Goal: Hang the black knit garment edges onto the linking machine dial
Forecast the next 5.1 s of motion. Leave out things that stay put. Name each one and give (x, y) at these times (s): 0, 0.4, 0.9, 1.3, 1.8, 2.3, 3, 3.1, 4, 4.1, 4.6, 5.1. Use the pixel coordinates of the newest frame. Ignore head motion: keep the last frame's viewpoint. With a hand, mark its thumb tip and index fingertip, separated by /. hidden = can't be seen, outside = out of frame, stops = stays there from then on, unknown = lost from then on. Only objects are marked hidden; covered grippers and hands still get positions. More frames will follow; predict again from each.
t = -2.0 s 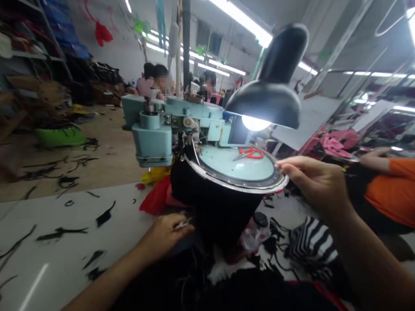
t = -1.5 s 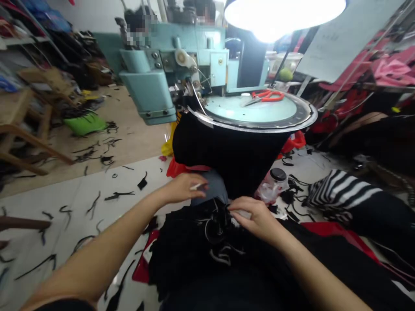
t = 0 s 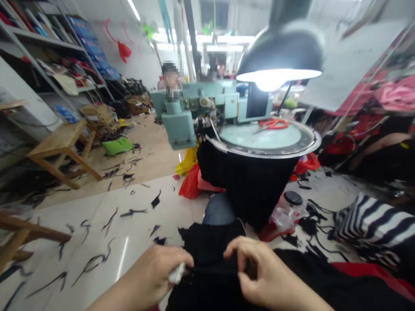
black knit garment piece: (213, 259) (238, 205) (228, 176) (218, 162) (223, 164) (219, 157) (247, 166) (250, 170) (266, 165) (271, 169) (272, 165) (286, 170)
small white pronged tool: (176, 274) (218, 178) (208, 157) (206, 150) (207, 151) (199, 154) (234, 159) (233, 159) (244, 160) (244, 163) (243, 164) (254, 161)
left hand: (187, 265)/(193, 269) (220, 179)/(227, 180) (225, 159)/(226, 162) (221, 151)/(223, 157) (222, 151)/(219, 159) (212, 150)/(211, 160) (244, 155)/(242, 173) (245, 154)/(243, 171) (255, 156)/(254, 175) (255, 154)/(255, 174) (255, 158)/(257, 178) (267, 155)/(268, 177)
right hand: (243, 269)/(243, 270) (265, 188)/(255, 188) (245, 171)/(237, 164) (234, 154)/(230, 150) (250, 160)/(248, 157) (239, 157)/(239, 158) (271, 163)/(272, 165) (282, 173)/(286, 179) (284, 161)/(285, 161) (296, 167)/(297, 168) (282, 161)/(281, 158) (295, 165)/(295, 172)

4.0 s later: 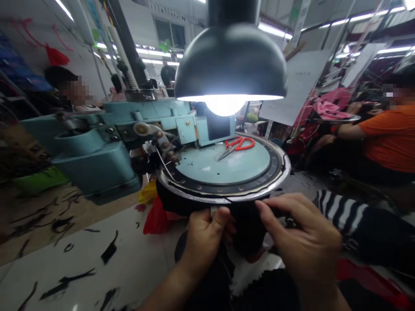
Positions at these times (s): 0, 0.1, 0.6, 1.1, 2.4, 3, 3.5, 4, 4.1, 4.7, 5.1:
black knit garment piece: (245, 232) (253, 235) (250, 231) (266, 230) (250, 246) (254, 237) (266, 239) (270, 233) (271, 238) (279, 233) (272, 236)
small white pronged tool: (215, 211) (215, 215) (214, 219) (229, 210) (213, 222) (226, 214) (230, 213) (232, 213) (233, 218) (244, 216) (241, 210)
left hand: (228, 208)/(232, 227) (228, 205)/(233, 224) (229, 212)/(236, 232) (244, 205)/(249, 227) (231, 216)/(235, 234) (247, 212)/(244, 231) (250, 211)/(248, 232) (250, 205)/(250, 235) (250, 207)/(252, 240) (260, 206)/(259, 232) (262, 204)/(257, 227)
right hand: (267, 209)/(268, 210) (282, 213)/(283, 215) (263, 209)/(262, 208) (280, 208)/(280, 215) (260, 227)/(250, 224) (264, 207)/(267, 204) (276, 202)/(273, 202) (283, 219)/(289, 224) (280, 215)/(284, 219) (280, 198)/(281, 200) (268, 208)/(271, 212)

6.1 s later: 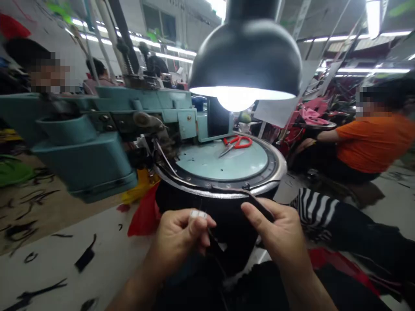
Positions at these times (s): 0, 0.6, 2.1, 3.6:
black knit garment piece: (228, 232) (195, 226) (201, 225) (229, 226)
small white pronged tool: (199, 215) (177, 204) (183, 199) (209, 207)
left hand: (206, 218)/(209, 229) (181, 206)/(182, 218) (196, 205)/(190, 221) (223, 203)/(224, 221)
right hand: (243, 205)/(240, 210) (206, 215)/(200, 224) (216, 210)/(215, 210) (239, 216)/(244, 214)

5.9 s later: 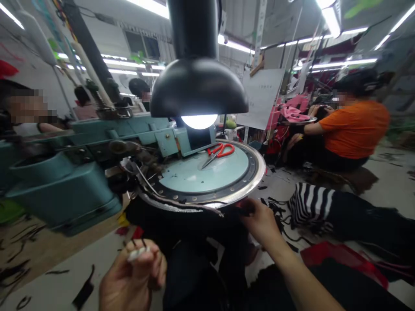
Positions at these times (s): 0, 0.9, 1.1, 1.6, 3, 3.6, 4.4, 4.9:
black knit garment piece: (211, 229) (202, 239) (195, 236) (220, 249) (219, 245) (219, 243) (234, 232) (238, 224)
small white pronged tool: (138, 253) (179, 266) (188, 269) (196, 228) (198, 188) (196, 185) (223, 179) (228, 177)
right hand: (244, 215)/(239, 209) (254, 229)/(259, 237) (248, 230)/(247, 229) (228, 227)/(223, 221) (237, 214)/(235, 212) (239, 214)/(235, 210) (253, 200)/(251, 199) (258, 192)/(258, 192)

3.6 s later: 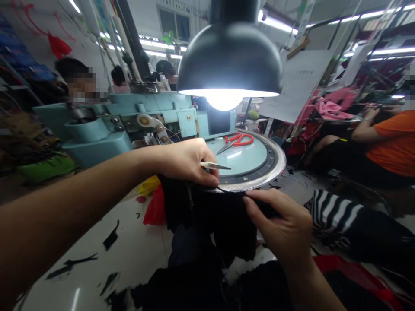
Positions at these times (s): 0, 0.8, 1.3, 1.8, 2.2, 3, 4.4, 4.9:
black knit garment piece: (224, 223) (239, 217) (245, 210) (259, 207) (257, 202) (268, 195) (207, 217) (183, 217)
small white pronged tool: (209, 165) (237, 165) (242, 163) (247, 162) (254, 159) (264, 156) (138, 251) (167, 198)
left hand: (218, 187)/(215, 187) (242, 181)/(234, 180) (253, 181)/(241, 179) (256, 178)/(246, 176) (262, 173)/(254, 174) (274, 167)/(265, 168) (153, 253)/(155, 251) (171, 198)/(174, 209)
right hand: (248, 200)/(245, 195) (265, 190)/(263, 189) (271, 183)/(272, 184) (278, 186)/(279, 183) (280, 175)/(283, 175) (286, 166)/(287, 166) (182, 223)/(192, 208) (192, 211)/(189, 204)

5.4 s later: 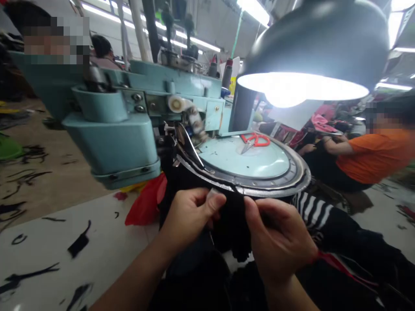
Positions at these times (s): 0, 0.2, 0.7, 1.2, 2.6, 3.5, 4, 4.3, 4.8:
black knit garment piece: (230, 225) (229, 219) (233, 222) (241, 215) (265, 225) (273, 223) (270, 225) (267, 221) (271, 221)
small white pronged tool: (213, 195) (213, 195) (211, 194) (226, 200) (238, 206) (253, 210) (237, 211) (233, 204) (248, 205)
left hand: (225, 195)/(216, 213) (227, 196)/(218, 216) (224, 196)/(219, 214) (240, 198)/(231, 219) (252, 205)/(246, 224) (267, 204)/(260, 225) (253, 210)/(247, 228) (252, 202)/(244, 223) (265, 201)/(257, 220)
right hand: (245, 205)/(249, 204) (239, 216)/(238, 216) (257, 207)/(257, 206) (240, 223)/(242, 228) (306, 214)/(307, 212) (295, 208)/(298, 203) (299, 216)/(302, 214) (296, 203)/(297, 202) (298, 199)/(298, 202)

